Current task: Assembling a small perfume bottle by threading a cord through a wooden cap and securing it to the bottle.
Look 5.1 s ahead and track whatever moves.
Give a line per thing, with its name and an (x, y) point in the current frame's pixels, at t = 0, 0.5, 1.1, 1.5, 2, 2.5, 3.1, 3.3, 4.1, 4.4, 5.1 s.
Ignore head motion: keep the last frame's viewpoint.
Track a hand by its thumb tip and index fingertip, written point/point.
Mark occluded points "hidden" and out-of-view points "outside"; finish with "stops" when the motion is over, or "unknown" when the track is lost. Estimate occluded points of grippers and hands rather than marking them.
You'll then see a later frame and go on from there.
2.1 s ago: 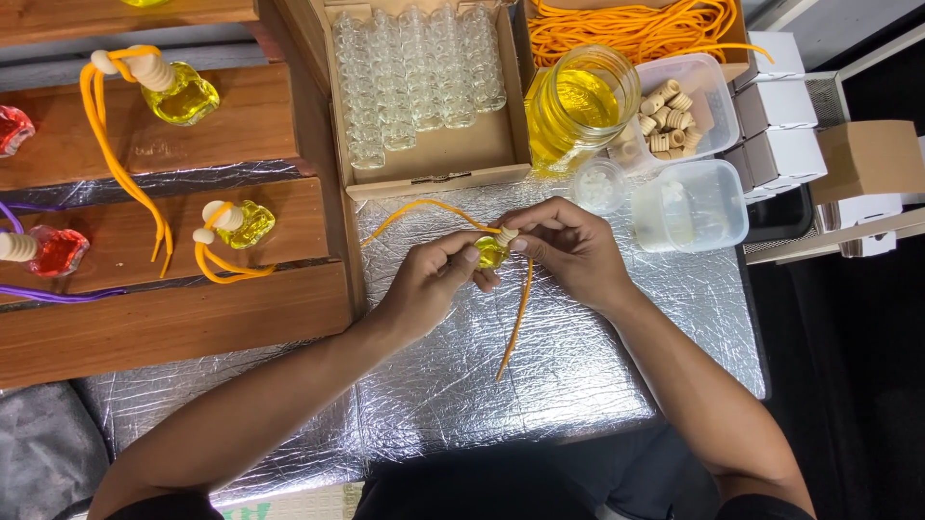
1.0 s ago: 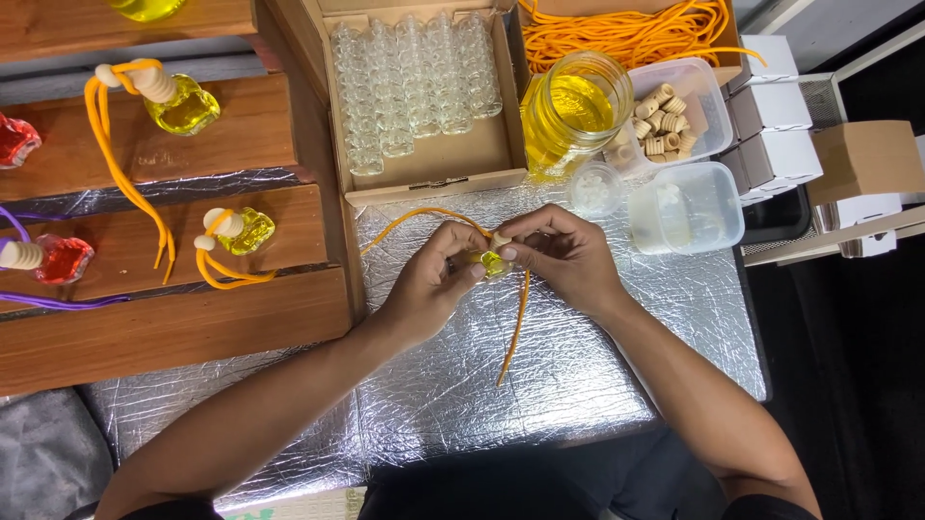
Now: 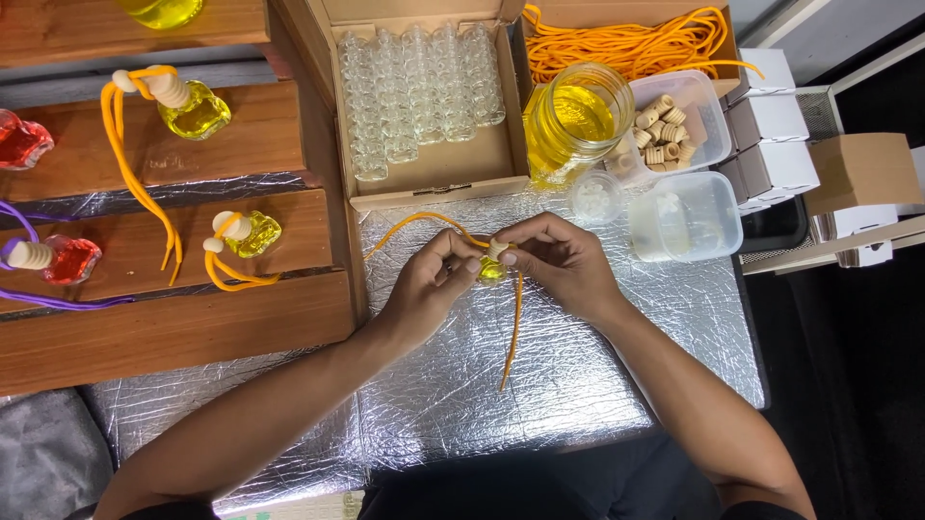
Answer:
ribbed wooden cap: (497, 250) (498, 250) (501, 250) (497, 250) (501, 250) (506, 253) (506, 254) (508, 259) (506, 270) (507, 260) (513, 272)
orange cord: (483, 243) (484, 242) (486, 243) (483, 248) (486, 246) (491, 247) (490, 251) (490, 256) (493, 259) (496, 251) (498, 263)
left hand: (473, 266)/(477, 261) (493, 277)/(476, 250) (491, 273)/(485, 268) (500, 282)/(478, 250) (495, 279)/(495, 260) (502, 280)/(501, 258) (495, 279)/(505, 264) (494, 278)/(502, 266) (505, 297)/(487, 285) (508, 289)/(493, 277) (504, 289)/(515, 278)
right hand: (499, 257)/(496, 235) (496, 257)/(496, 235) (503, 255)/(503, 235) (503, 258)/(503, 239) (504, 257)/(497, 241) (502, 264)/(497, 248) (499, 266)/(487, 251) (496, 274)/(496, 264) (486, 280)/(505, 275) (491, 269)/(505, 268) (488, 289)/(499, 285)

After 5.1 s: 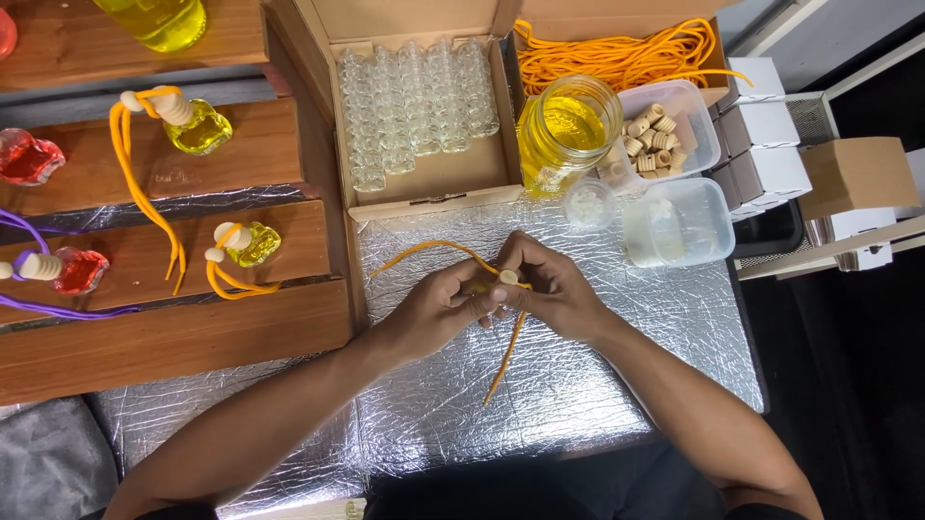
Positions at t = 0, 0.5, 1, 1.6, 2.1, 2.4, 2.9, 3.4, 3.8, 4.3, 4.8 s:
small glass bottle of yellow perfume: (488, 290) (490, 298) (489, 285) (495, 305) (493, 294) (496, 296) (496, 285) (490, 294) (492, 275) (500, 271) (482, 285)
ribbed wooden cap: (507, 279) (507, 283) (506, 271) (512, 291) (511, 282) (510, 280) (511, 276) (514, 272) (514, 274) (519, 270) (487, 280)
orange cord: (493, 270) (493, 277) (491, 267) (496, 291) (496, 289) (496, 291) (497, 285) (501, 281) (498, 280) (504, 269) (484, 295)
left hand: (499, 296)/(511, 286) (509, 318)/(495, 292) (508, 310)/(492, 286) (508, 332)/(510, 304) (512, 313)/(511, 303) (510, 314)/(503, 296) (507, 297)/(509, 284) (506, 313)/(496, 285) (506, 296)/(494, 265) (510, 297)/(506, 270) (486, 297)/(490, 272)
right hand: (483, 296)/(494, 292) (493, 294)/(497, 286) (491, 286)/(493, 278) (493, 315)/(503, 301) (494, 309)/(502, 297) (495, 308)/(500, 294) (498, 303)/(502, 288) (496, 302)/(497, 279) (498, 298)/(501, 274) (504, 290)/(511, 271) (517, 284)/(500, 279)

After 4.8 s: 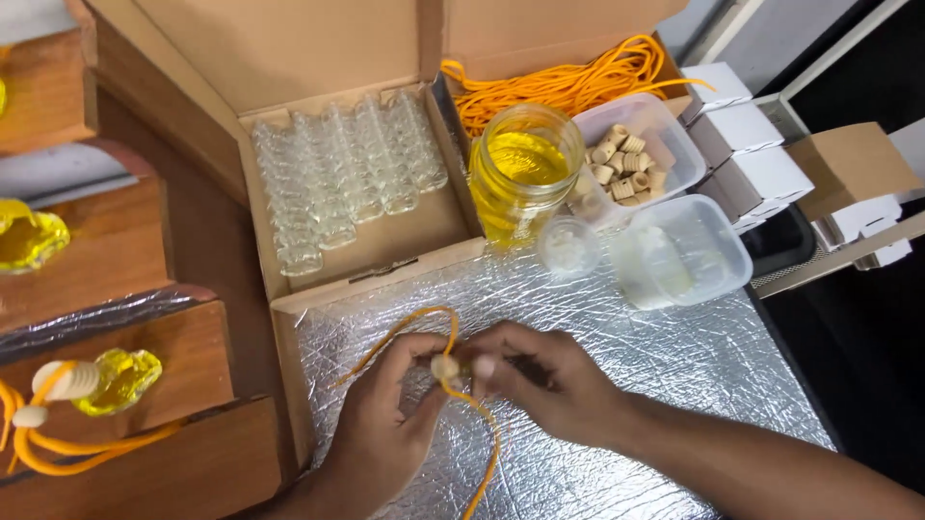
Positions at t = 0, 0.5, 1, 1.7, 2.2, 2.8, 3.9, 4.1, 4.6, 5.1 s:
small glass bottle of yellow perfume: (442, 374) (455, 373) (483, 329) (447, 337) (439, 309) stops
ribbed wooden cap: (445, 367) (445, 360) (480, 317) (452, 340) (436, 297) stops
orange cord: (448, 386) (429, 370) (457, 323) (435, 348) (421, 310) (452, 346) (459, 315) (461, 311) (462, 320) (457, 315)
left hand: (451, 387)/(451, 353) (418, 400)/(450, 327) (424, 372)/(441, 347) (447, 380)/(471, 367) (439, 379)/(450, 338) (380, 423)/(445, 366) (460, 418)/(439, 396) (410, 419)/(442, 405) (404, 369)/(420, 348) (427, 379)/(440, 370)
right hand: (483, 369)/(462, 364) (460, 400)/(454, 328) (466, 372)/(480, 309) (457, 376)/(441, 321) (451, 388)/(465, 375) (504, 376)/(470, 370) (479, 416)/(491, 393) (473, 418)/(478, 407) (469, 389)/(475, 388) (477, 379)/(480, 381)

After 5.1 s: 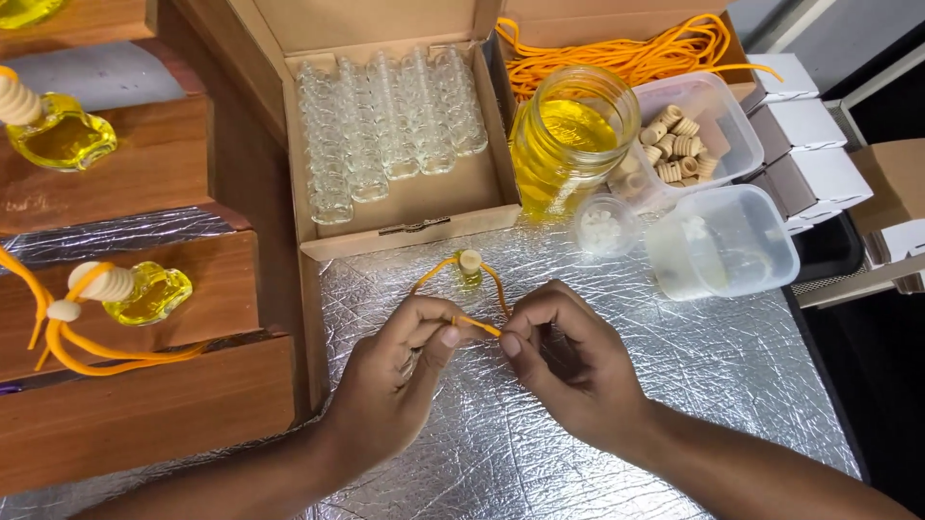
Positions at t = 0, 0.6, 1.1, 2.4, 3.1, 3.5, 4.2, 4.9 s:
left hand: (457, 338)/(470, 332) (460, 338)/(476, 315) (456, 335)/(464, 301) (474, 361)/(462, 334) (479, 367)/(486, 368) (475, 361)/(487, 364) stops
right hand: (508, 344)/(510, 347) (482, 355)/(488, 352) (476, 363)/(482, 355) (485, 361)/(480, 347) (490, 358)/(491, 347) (511, 351)/(490, 333) (497, 357)/(479, 329) (503, 351)/(483, 338)

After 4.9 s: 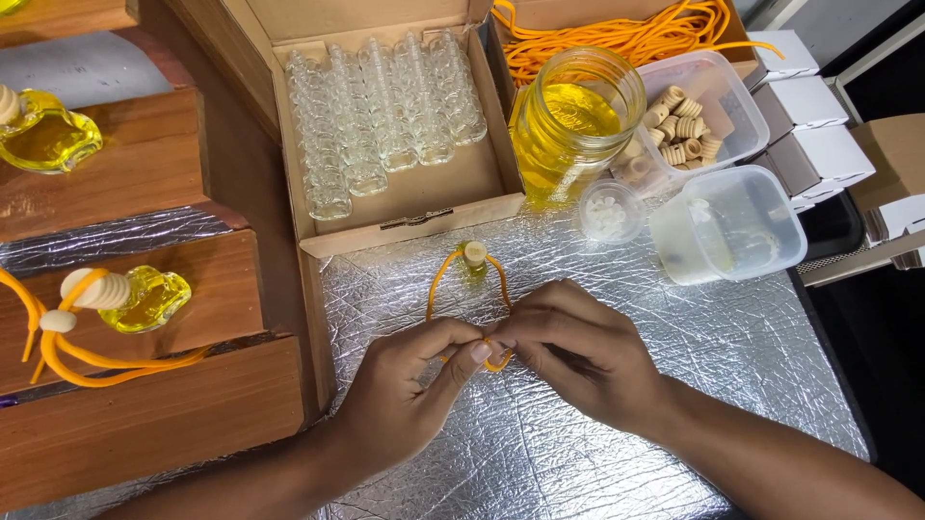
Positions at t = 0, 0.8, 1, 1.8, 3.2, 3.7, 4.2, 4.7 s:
orange cord: (500, 274) (504, 276) (505, 275) (505, 278) (509, 300) (511, 305) stops
right hand: (513, 343)/(494, 331) (502, 354)/(497, 342) (504, 349)/(501, 340) (504, 358)/(495, 343) (674, 118)/(665, 145) (655, 123)/(619, 140) (665, 132)/(621, 148) (659, 125)/(685, 139)

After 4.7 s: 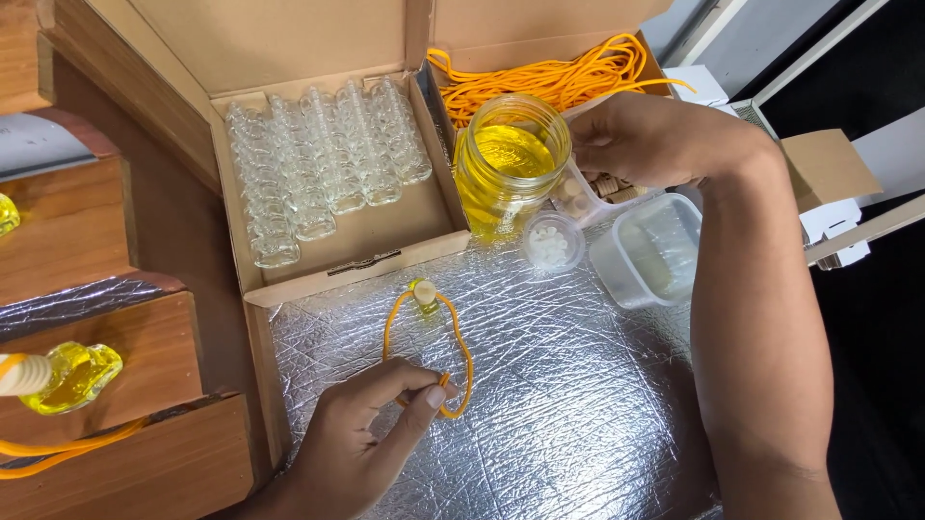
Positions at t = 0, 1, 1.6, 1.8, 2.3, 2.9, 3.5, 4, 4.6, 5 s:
orange cord: (462, 344) (454, 354) (452, 345) (454, 345) (455, 343) (443, 358) (432, 375) (431, 377) (433, 386) (434, 402)
small wooden bead: hidden (550, 186) (477, 342) (483, 350) (470, 312) (453, 323) (438, 361) (436, 363) (437, 366) (431, 369)
left hand: (439, 398)/(451, 398) (424, 392)/(441, 389) (427, 392)/(442, 392) (428, 393)/(441, 393) (427, 393)/(447, 387) (429, 393)/(434, 404) (426, 389)/(429, 402) (427, 387)/(436, 397) (429, 388)/(438, 395) (424, 385)/(430, 393)
right hand: (587, 160)/(610, 173) (567, 213)/(553, 166) (487, 368)/(505, 330) (491, 376)/(514, 337) (486, 322)/(463, 303) (469, 335)/(446, 310) (453, 375)/(433, 352) (452, 380)/(436, 350) (453, 385)/(439, 349) (440, 394)/(426, 353)

